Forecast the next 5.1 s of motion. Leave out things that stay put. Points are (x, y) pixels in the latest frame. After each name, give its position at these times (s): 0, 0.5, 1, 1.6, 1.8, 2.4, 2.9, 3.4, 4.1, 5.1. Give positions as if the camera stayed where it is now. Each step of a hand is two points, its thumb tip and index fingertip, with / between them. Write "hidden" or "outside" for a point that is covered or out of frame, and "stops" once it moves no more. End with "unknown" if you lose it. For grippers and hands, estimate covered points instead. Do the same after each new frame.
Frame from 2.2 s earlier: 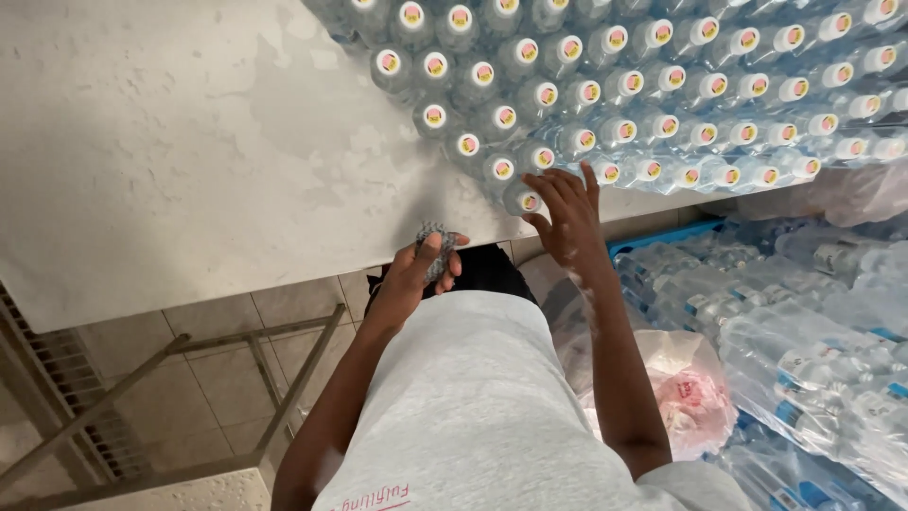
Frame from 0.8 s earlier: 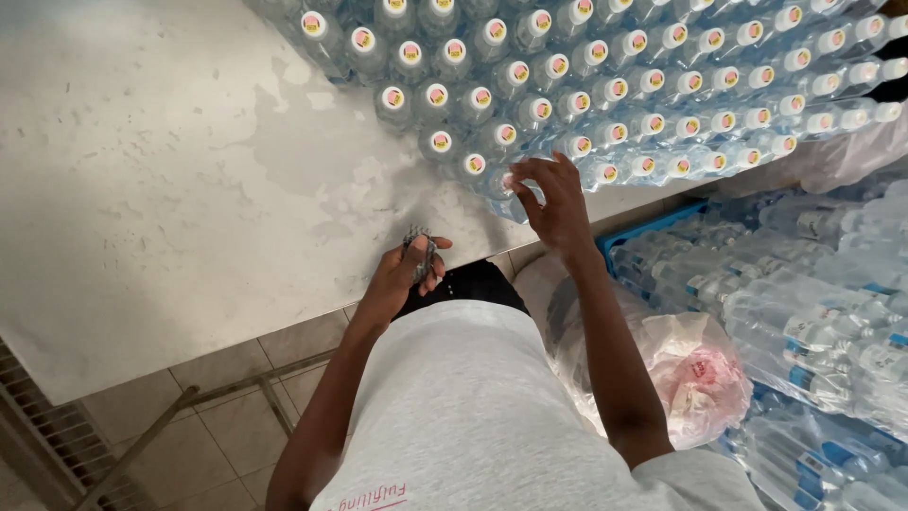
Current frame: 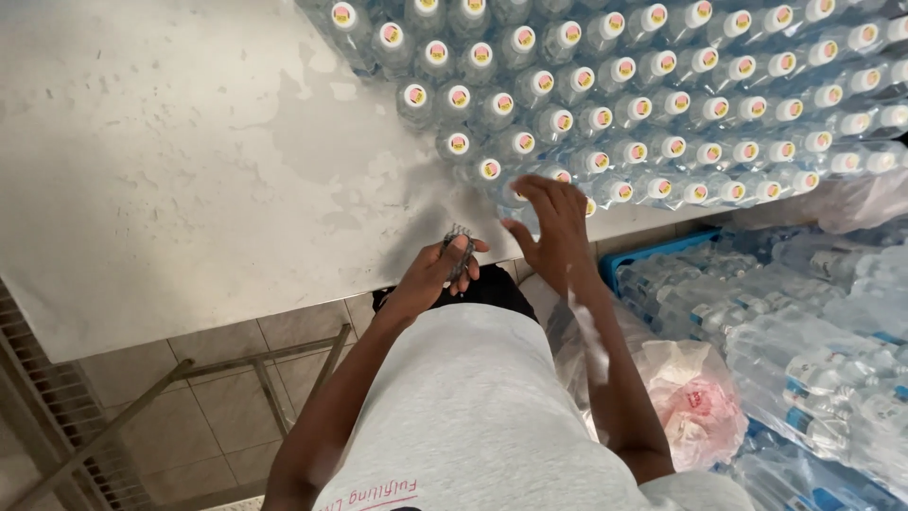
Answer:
stack of patterned plastic cap seals: (457, 251) (462, 256) (426, 324) (354, 318) (342, 318) (313, 290) (281, 270) (286, 267) (389, 276) (354, 255)
left hand: (460, 236)/(486, 248) (461, 244)/(492, 269) (399, 315)/(485, 325) (330, 311)/(399, 292) (315, 311)/(389, 289) (286, 286)/(342, 266) (244, 260)/(292, 241) (248, 256)/(302, 235) (367, 252)/(424, 260) (337, 239)/(387, 240)
right hand: (502, 222)/(510, 186) (474, 257)/(470, 228) (492, 152)/(475, 140) (491, 165)/(486, 156) (495, 153)/(497, 153) (496, 164)/(490, 153) (499, 145)/(481, 132) (488, 176)/(490, 176) (391, 284)/(388, 249) (446, 126)/(430, 106)

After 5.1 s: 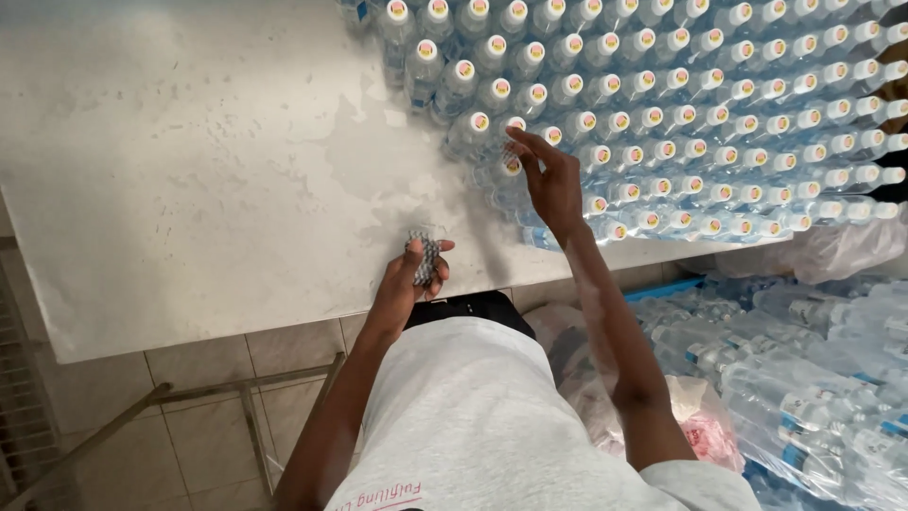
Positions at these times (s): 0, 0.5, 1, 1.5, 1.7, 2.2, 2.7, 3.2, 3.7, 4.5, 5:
clear plastic cap seal: hidden hidden hidden hidden hidden hidden hidden hidden hidden (470, 184) (476, 119)
left hand: (415, 239)/(450, 247) (421, 229)/(456, 235) (417, 234)/(452, 238) (413, 236)/(449, 238) (408, 238)/(445, 239) (415, 238)/(451, 240) (414, 236)/(450, 239) (413, 237)/(449, 241) (422, 232)/(461, 237) (425, 239)/(464, 242) (391, 249)/(432, 247)
right hand: (519, 147)/(508, 128) (531, 162)/(523, 155) (529, 164)/(529, 163) (515, 161)/(518, 164) (516, 157)/(520, 158) (526, 141)/(524, 144) (526, 143)/(525, 145) (515, 171)/(513, 166) (514, 182)/(501, 144) (475, 187)/(467, 161) (486, 110)/(473, 102)

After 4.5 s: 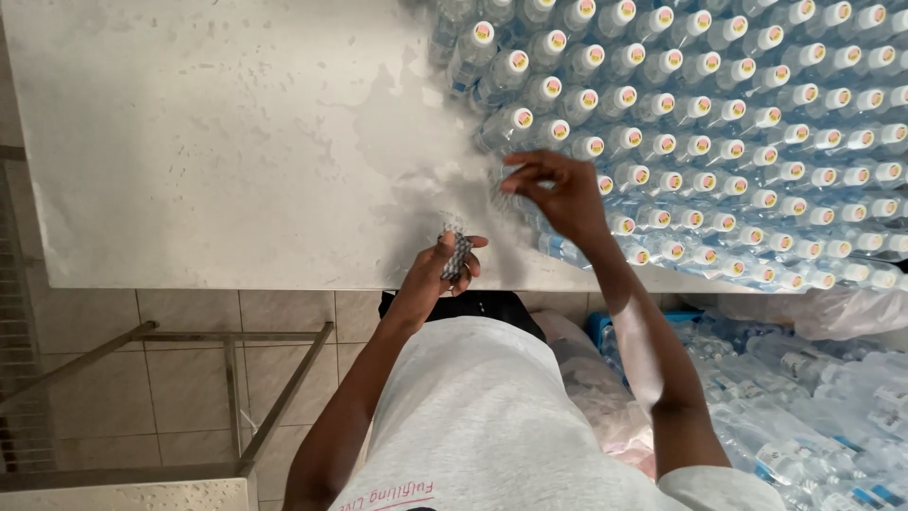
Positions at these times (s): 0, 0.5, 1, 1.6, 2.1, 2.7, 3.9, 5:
stack of patterned plastic cap seals: (455, 253) (426, 259) (440, 258) (447, 252) (463, 247) (476, 247) (454, 242) (497, 249)
clear plastic cap seal: (504, 185) (521, 117) (523, 119) (523, 120) (522, 120) hidden hidden hidden
clear plastic cap seal: hidden hidden hidden hidden hidden (488, 225) (562, 133) hidden
left hand: (448, 232)/(484, 242) (411, 236)/(450, 241) (430, 234)/(467, 240) (438, 231)/(474, 239) (456, 224)/(490, 234) (476, 221)/(504, 248) (447, 219)/(479, 233) (499, 223)/(526, 248)
right hand: (509, 189)/(506, 160) (533, 110)/(521, 99) (519, 132)/(523, 103) (521, 137)/(517, 107) (519, 135)/(513, 107) (487, 241)/(485, 214) (557, 143)/(567, 131) (538, 219)/(541, 189)

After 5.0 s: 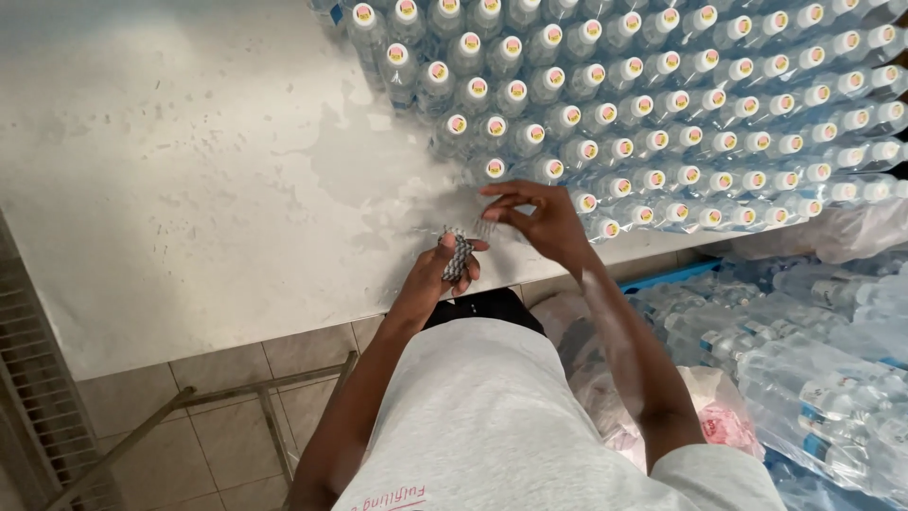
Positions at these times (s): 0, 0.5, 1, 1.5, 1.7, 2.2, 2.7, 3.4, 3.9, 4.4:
stack of patterned plastic cap seals: (455, 257) (431, 265) (438, 277) (479, 305) (502, 328) (549, 352) (668, 395) (682, 356) (581, 294) (580, 276)
clear plastic cap seal: (485, 226) (535, 131) (536, 135) hidden hidden hidden hidden hidden hidden hidden
clear plastic cap seal: hidden hidden hidden hidden hidden hidden hidden (689, 340) (648, 239) (621, 233)
left hand: (448, 232)/(486, 248) (419, 242)/(457, 252) (434, 255)/(459, 262) (489, 285)/(494, 297) (514, 309)/(517, 322) (561, 330)/(559, 348) (688, 376)/(670, 395) (693, 339)/(689, 379) (580, 275)/(596, 283) (570, 259)/(596, 263)
right hand: (486, 219)/(481, 190) (542, 125)/(533, 111) (530, 148)/(540, 109) (581, 218)/(597, 201) (594, 308)/(594, 294) (573, 337)/(570, 333) (685, 403)/(687, 388) (690, 347)/(693, 330) (656, 233)/(656, 219) (617, 244)/(622, 235)

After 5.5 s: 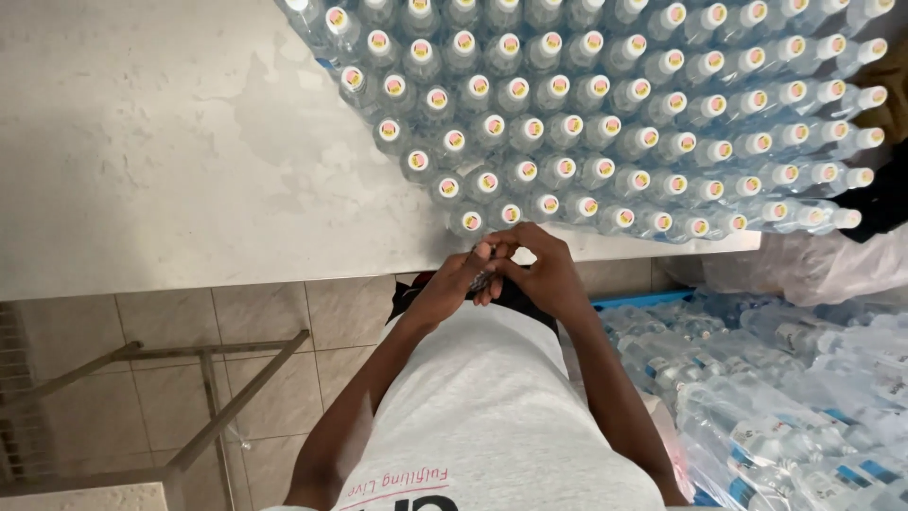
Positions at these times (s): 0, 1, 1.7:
stack of patterned plastic cap seals: (482, 273) (434, 244) (462, 233)
clear plastic cap seal: (491, 251) (487, 182) hidden
left hand: (483, 245)/(508, 281) (427, 224)/(463, 230) (456, 207)/(494, 246)
right hand: (489, 265)/(488, 237) (483, 187)/(479, 170) (490, 196)/(474, 176)

